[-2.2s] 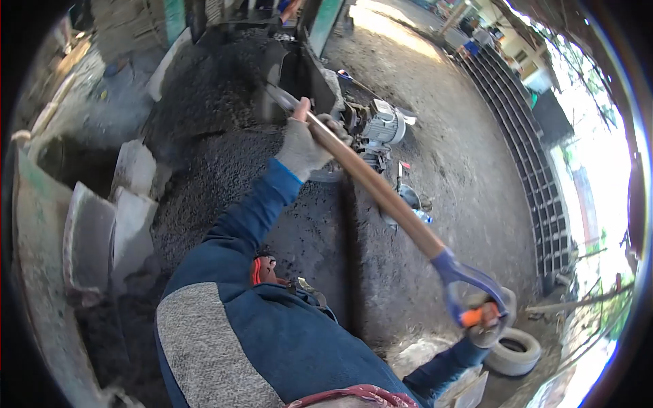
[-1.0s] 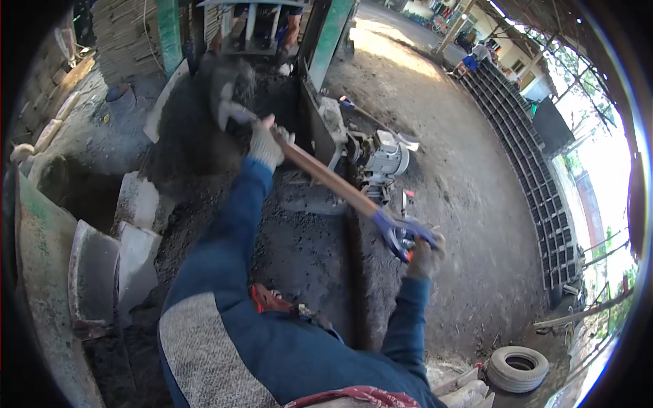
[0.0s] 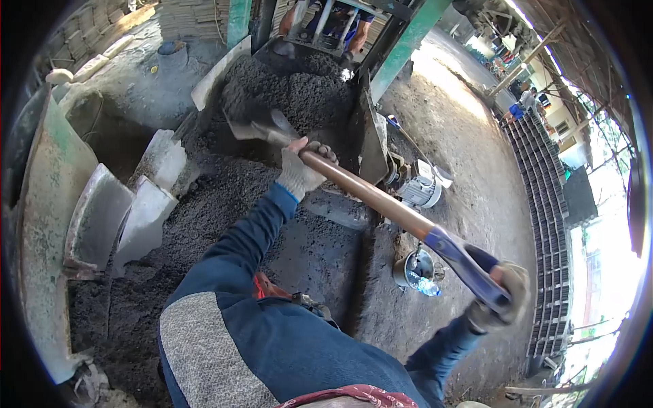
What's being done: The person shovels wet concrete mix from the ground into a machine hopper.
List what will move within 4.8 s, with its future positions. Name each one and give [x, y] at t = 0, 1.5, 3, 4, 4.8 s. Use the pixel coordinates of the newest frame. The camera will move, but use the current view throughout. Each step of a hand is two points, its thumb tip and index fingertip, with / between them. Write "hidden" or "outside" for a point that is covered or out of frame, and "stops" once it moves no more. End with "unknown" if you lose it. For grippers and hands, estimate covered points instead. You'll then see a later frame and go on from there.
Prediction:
wooden shovel with purple D-grip: [352, 184] [331, 288] [312, 317] [292, 352] [302, 313]
left hand: [306, 137]/[312, 147] [334, 279]/[338, 283] [317, 307]/[319, 312] [298, 344]/[295, 343] [316, 308]/[315, 311]
right hand: [486, 282]/[501, 273] [436, 289]/[433, 286] [395, 330]/[394, 330] [372, 365]/[372, 366] [381, 336]/[381, 338]

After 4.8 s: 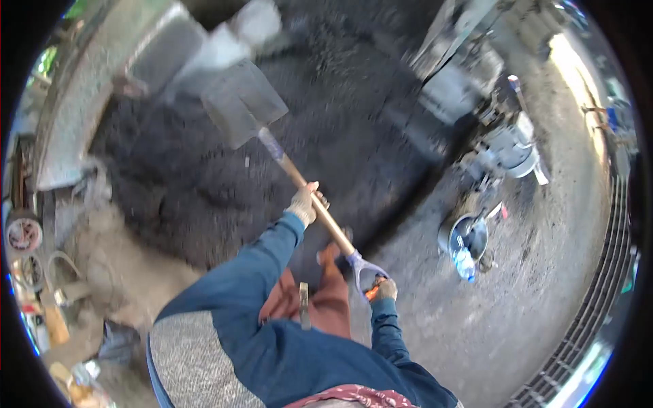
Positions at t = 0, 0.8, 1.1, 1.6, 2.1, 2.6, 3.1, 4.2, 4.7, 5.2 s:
wooden shovel with purple D-grip: [304, 187] [296, 250] [291, 258] [372, 132] [348, 57] [288, 194] [361, 289] [322, 135] [278, 225] [306, 197]
left hand: [318, 184]/[315, 188] [305, 243]/[303, 246] [301, 251]/[299, 257] [394, 134]/[385, 140] [365, 63]/[358, 74] [279, 156]/[282, 169] [376, 295]/[373, 297] [346, 149]/[339, 156] [295, 212]/[293, 216] [325, 196]/[319, 199]
right hand: [378, 278]/[376, 280] [350, 296]/[354, 295] [360, 322]/[362, 322] [390, 298]/[391, 297] [326, 253]/[334, 253] [365, 283]/[371, 278] [398, 356]/[404, 356] [367, 265]/[365, 264] [330, 286]/[338, 288] [330, 280]/[343, 281]

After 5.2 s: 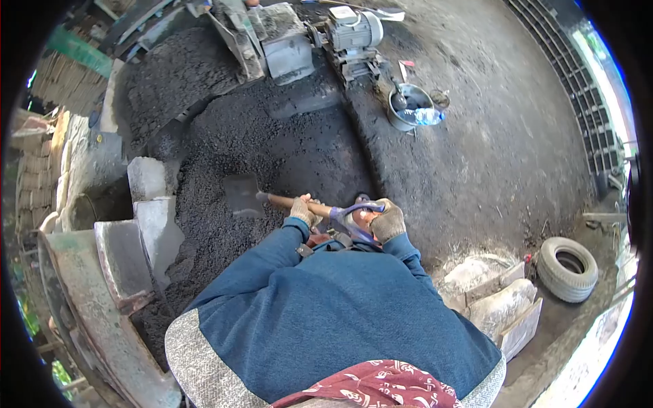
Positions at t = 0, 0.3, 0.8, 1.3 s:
wooden shovel with purple D-grip: [299, 205] [332, 176] [339, 180] [309, 152]
left hand: [308, 194]/[308, 200] [344, 179]/[341, 180] [351, 197]/[349, 200] [322, 166]/[320, 168]
right hand: [364, 215]/[371, 207] [394, 194]/[397, 197] [370, 221]/[372, 223] [340, 195]/[341, 195]

